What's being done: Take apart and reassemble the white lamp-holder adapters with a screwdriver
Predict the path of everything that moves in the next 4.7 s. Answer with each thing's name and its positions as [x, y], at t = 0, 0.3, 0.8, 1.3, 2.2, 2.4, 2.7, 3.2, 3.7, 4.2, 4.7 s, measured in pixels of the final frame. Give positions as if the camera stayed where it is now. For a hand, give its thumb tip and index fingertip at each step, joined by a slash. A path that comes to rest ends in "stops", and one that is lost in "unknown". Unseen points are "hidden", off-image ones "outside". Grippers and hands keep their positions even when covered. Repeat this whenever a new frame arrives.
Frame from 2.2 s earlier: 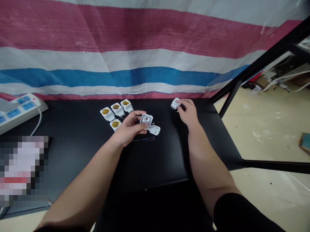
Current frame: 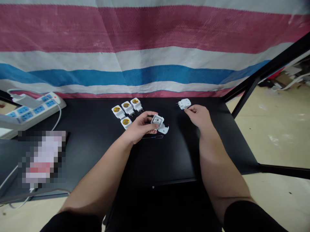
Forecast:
small brass contact piece: hidden hidden hidden hidden hidden [181, 118] [188, 119] stops
right hand: [185, 110]/[187, 113] [166, 117]/[165, 116] [160, 120]/[160, 120] [162, 120]/[162, 122] [162, 121]/[162, 122] [179, 121]/[179, 121] [185, 119]/[189, 118] [161, 121]/[162, 121] [160, 121]/[160, 122] [157, 120]/[163, 117] [160, 120]/[160, 115]

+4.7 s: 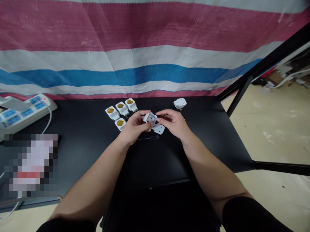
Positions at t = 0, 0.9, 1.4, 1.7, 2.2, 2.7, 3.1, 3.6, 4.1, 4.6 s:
white lamp-holder adapter body: [151, 119] [151, 120] [154, 123] [155, 123] [158, 118] [158, 118] [158, 116] [154, 115] [152, 116] [154, 122]
white adapter back cover: [159, 129] [159, 129] [159, 129] [159, 129] [159, 129] [159, 129] [159, 129] [159, 129] [161, 126] [163, 118]
left hand: [155, 124]/[151, 113] [156, 128]/[153, 115] [156, 130]/[156, 117] [156, 130]/[155, 116] [155, 126]/[152, 118] [155, 125]/[151, 120] [154, 120]/[149, 116] [152, 119]/[148, 111] [150, 115]/[144, 113] [152, 122]/[148, 119]
right hand: [155, 120]/[156, 115] [155, 120]/[157, 117] [157, 118]/[160, 120] [156, 117]/[161, 120] [159, 113]/[166, 116] [159, 113]/[165, 116] [160, 112]/[167, 115] [160, 119]/[163, 120] [161, 130]/[157, 125] [166, 123]/[163, 117]

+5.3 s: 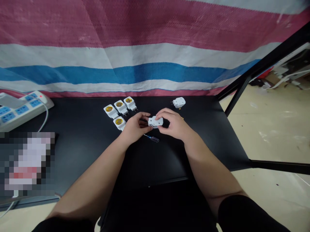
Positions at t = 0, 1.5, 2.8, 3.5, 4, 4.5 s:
white lamp-holder adapter body: [155, 125] [158, 120] [159, 122] [157, 120] stops
left hand: [153, 129]/[151, 116] [151, 116]/[147, 117] [154, 121]/[150, 119] [151, 117]/[148, 115] [151, 116]/[147, 113] [150, 116]/[145, 112]
right hand: [159, 126]/[155, 122] [156, 116]/[158, 115] [157, 118]/[158, 117] [156, 114]/[157, 114] stops

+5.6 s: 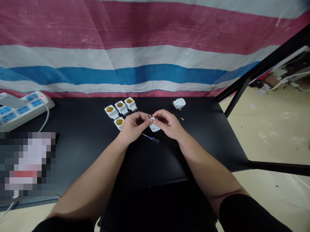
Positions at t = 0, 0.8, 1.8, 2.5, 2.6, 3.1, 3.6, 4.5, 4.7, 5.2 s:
white lamp-holder adapter body: [155, 128] [155, 128] [154, 122] [155, 121] [156, 121] [186, 113] [184, 113] [186, 110] stops
white adapter back cover: [155, 127] [155, 127] [154, 120] [155, 119] [156, 119] [186, 111] [184, 111] [186, 109] stops
white lamp-holder adapter: [119, 122] [119, 122] [119, 122] [119, 122] [119, 122] [119, 122] [122, 125] [127, 130] [139, 129] [159, 124]
small screwdriver: [152, 139] [152, 139] [152, 139] [152, 139] [152, 139] [152, 139] [152, 139] [160, 134] [171, 119] [178, 109]
left hand: [155, 121]/[150, 121] [153, 120]/[152, 120] [150, 115]/[148, 112] [152, 119]/[148, 117] [154, 119]/[149, 118] [158, 129]/[155, 123] [146, 126]/[147, 122] [131, 130]/[128, 121] [140, 131]/[137, 124] [160, 130]/[160, 120]
right hand: [152, 122]/[152, 118] [153, 120]/[154, 121] [152, 126]/[151, 116] [154, 126]/[153, 116] [155, 127]/[154, 117] [184, 116]/[185, 107] [185, 116]/[183, 107] [166, 136]/[163, 135] [173, 121]/[171, 119] [179, 105]/[179, 97]

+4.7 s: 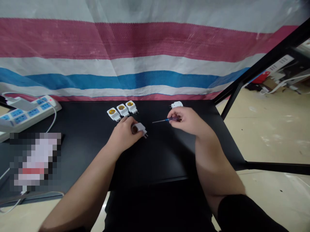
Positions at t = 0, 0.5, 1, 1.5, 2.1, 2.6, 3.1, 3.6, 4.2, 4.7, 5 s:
white lamp-holder adapter: [139, 130] [158, 126] [156, 131] [156, 133] stops
small screwdriver: [168, 120] [174, 111] [164, 116] [163, 119] [164, 119] [164, 120] [164, 119] [163, 120] [162, 121] [163, 123] [159, 123]
left hand: [140, 132]/[137, 125] [158, 131]/[159, 121] [152, 136]/[161, 125] [152, 136]/[163, 127] [152, 136]/[163, 127] [152, 136]/[162, 128] [152, 136]/[162, 128] [151, 136]/[163, 129] [154, 137]/[163, 132] [154, 137]/[162, 134] [154, 137]/[161, 134]
right hand: [170, 122]/[169, 120] [175, 108]/[175, 100] [163, 118]/[162, 107] [161, 120]/[161, 113] [161, 119]/[164, 114] [159, 119]/[165, 115] [161, 117]/[165, 109] [162, 119]/[163, 116] [161, 121]/[165, 119] [167, 116]/[159, 118] [162, 121]/[157, 123]

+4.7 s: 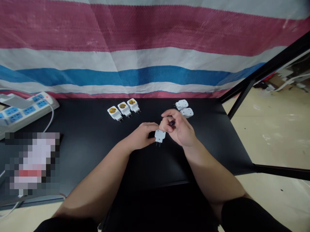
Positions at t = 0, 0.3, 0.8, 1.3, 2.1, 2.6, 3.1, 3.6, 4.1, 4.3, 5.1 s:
right hand: [173, 118]/[164, 119] [168, 123]/[162, 125] [173, 115]/[165, 120] [177, 110]/[169, 121] [177, 111]/[169, 118] [161, 123]/[160, 120] [169, 118]/[169, 114] [176, 114]/[166, 118] [174, 113]/[164, 122] [169, 120]/[165, 121] [174, 118]/[171, 121]

